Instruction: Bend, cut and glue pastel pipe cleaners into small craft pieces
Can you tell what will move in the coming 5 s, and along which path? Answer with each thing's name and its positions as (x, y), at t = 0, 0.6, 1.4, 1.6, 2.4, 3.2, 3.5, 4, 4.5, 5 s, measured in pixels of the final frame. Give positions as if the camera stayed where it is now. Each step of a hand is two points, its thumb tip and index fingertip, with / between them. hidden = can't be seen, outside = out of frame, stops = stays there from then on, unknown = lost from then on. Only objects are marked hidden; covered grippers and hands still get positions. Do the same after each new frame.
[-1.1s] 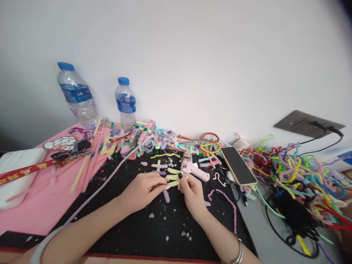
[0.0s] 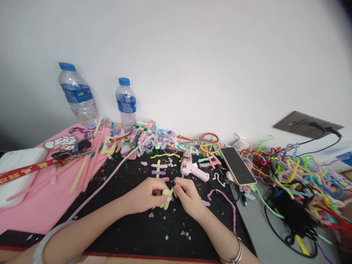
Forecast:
pale yellow pipe cleaner: (168, 196) (162, 182) (156, 169) (155, 166) (153, 164) (157, 169) (160, 171) (158, 168) (162, 169) (168, 185)
red and yellow handled scissors: (204, 142) (204, 142) (205, 140) (209, 139) (181, 179) (182, 181) (184, 183) (200, 164) (207, 152) (176, 177)
left hand: (172, 197)/(162, 206) (167, 177)/(163, 190) (161, 166)/(157, 177) (160, 165)/(158, 174) (155, 164)/(155, 172) (158, 171)/(156, 183) (159, 172)/(157, 184) (161, 168)/(161, 178) (162, 170)/(161, 170) (169, 187)/(165, 185)
right hand: (173, 183)/(179, 197) (192, 167)/(188, 167) (210, 143)/(204, 138) (218, 141)/(213, 134) (183, 186)/(187, 182) (184, 190)/(189, 187) (188, 191)/(194, 188) (200, 170)/(204, 169) (206, 157)/(209, 158) (171, 185)/(177, 181)

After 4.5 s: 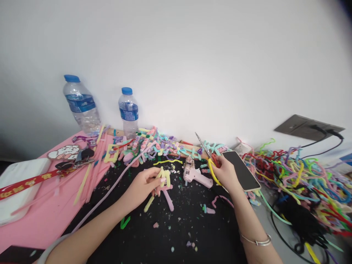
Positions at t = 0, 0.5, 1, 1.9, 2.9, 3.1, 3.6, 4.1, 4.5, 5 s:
pale yellow pipe cleaner: (165, 177) (172, 193) (174, 186) (159, 164) (161, 169) (161, 169) (160, 170) (155, 161) (157, 165) (160, 168)
red and yellow handled scissors: (210, 158) (181, 187) (192, 180) (182, 198) (180, 198) (181, 197) stops
left hand: (165, 178)/(164, 178) (173, 196)/(169, 194) (171, 187)/(169, 186) (157, 169)/(153, 171) (158, 172)/(158, 175) (158, 172)/(157, 175) (158, 172)/(156, 175) (153, 164)/(151, 160) (156, 167)/(155, 165) (159, 170)/(160, 170)
right hand: (209, 163)/(212, 164) (175, 193)/(181, 189) (180, 185)/(188, 183) (182, 198)/(184, 216) (176, 196)/(182, 215) (175, 196)/(182, 216) (178, 196)/(186, 213) (186, 201)/(184, 215) (183, 200)/(184, 217) (188, 194)/(183, 214)

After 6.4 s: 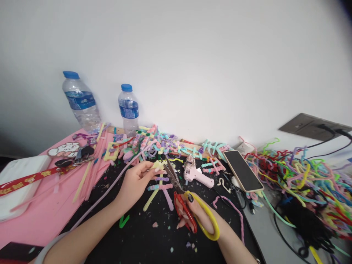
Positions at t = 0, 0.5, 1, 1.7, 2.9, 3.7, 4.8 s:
pale yellow pipe cleaner: (159, 165) (158, 166) (159, 165) (162, 170) (170, 182) (171, 193) (171, 189)
red and yellow handled scissors: (183, 196) (183, 196) (184, 193) (204, 150) (203, 154) stops
left hand: (159, 168)/(159, 170) (159, 168)/(158, 170) (158, 167)/(156, 169) (162, 171)/(160, 175) (165, 180)/(163, 179) (168, 195)/(165, 199) (168, 181)/(167, 183)
right hand: (189, 199)/(183, 214) (182, 197)/(189, 217) (180, 195)/(192, 212) (209, 153)/(206, 149) (179, 195)/(176, 187) (176, 200)/(172, 200) (181, 189)/(177, 189)

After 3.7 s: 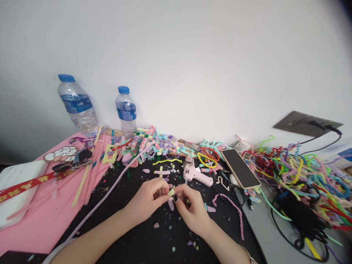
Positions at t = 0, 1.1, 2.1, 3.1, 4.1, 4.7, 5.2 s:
pale yellow pipe cleaner: (171, 193) (171, 189) (168, 180) (172, 190) (169, 185) (170, 185) (171, 193)
left hand: (168, 195)/(166, 199) (168, 181)/(167, 184) (161, 173)/(162, 173) (166, 188)/(166, 191) (169, 183)/(170, 182) (168, 181)/(168, 179) (167, 193)/(170, 191)
right hand: (177, 200)/(172, 199) (180, 189)/(177, 189) (181, 194)/(177, 194) (182, 187)/(183, 191) (177, 190)/(175, 198) (176, 190)/(179, 201) (179, 195)/(183, 203)

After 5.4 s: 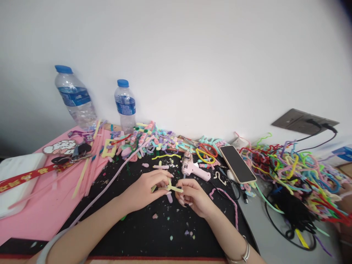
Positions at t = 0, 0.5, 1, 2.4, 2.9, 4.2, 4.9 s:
pale yellow pipe cleaner: (172, 187) (173, 189) (174, 188) (172, 192) (174, 190) (173, 181) (172, 197)
left hand: (167, 190)/(169, 189) (168, 191)/(166, 196) (168, 188)/(164, 197) (173, 195)/(167, 202) (170, 191)/(169, 199) (168, 179)/(166, 190) (172, 195)/(162, 210)
right hand: (178, 190)/(182, 197) (179, 191)/(185, 196) (181, 192)/(183, 195) (175, 188)/(177, 192) (178, 184)/(178, 188) (179, 184)/(177, 186) (174, 190)/(175, 194)

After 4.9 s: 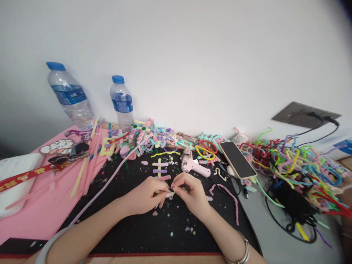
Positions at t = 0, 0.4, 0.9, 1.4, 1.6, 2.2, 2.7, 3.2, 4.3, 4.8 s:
pale yellow pipe cleaner: (171, 194) (174, 192) (174, 188) (171, 180) (171, 180) (175, 188) (175, 191) (176, 184) (164, 178) (164, 178)
left hand: (171, 191)/(162, 207) (173, 193)/(169, 204) (172, 189)/(169, 199) (170, 182)/(168, 191) (170, 181)/(167, 191) (172, 189)/(167, 199) (171, 192)/(166, 200) (171, 188)/(169, 200) (171, 180)/(164, 181) (172, 180)/(165, 182)
right hand: (173, 187)/(174, 191) (176, 182)/(177, 186) (177, 180)/(176, 180) (178, 181)/(177, 189) (176, 186)/(174, 191) (171, 189)/(173, 189) (171, 193)/(173, 200) (173, 185)/(177, 196) (171, 188)/(172, 192) (170, 189)/(175, 198)

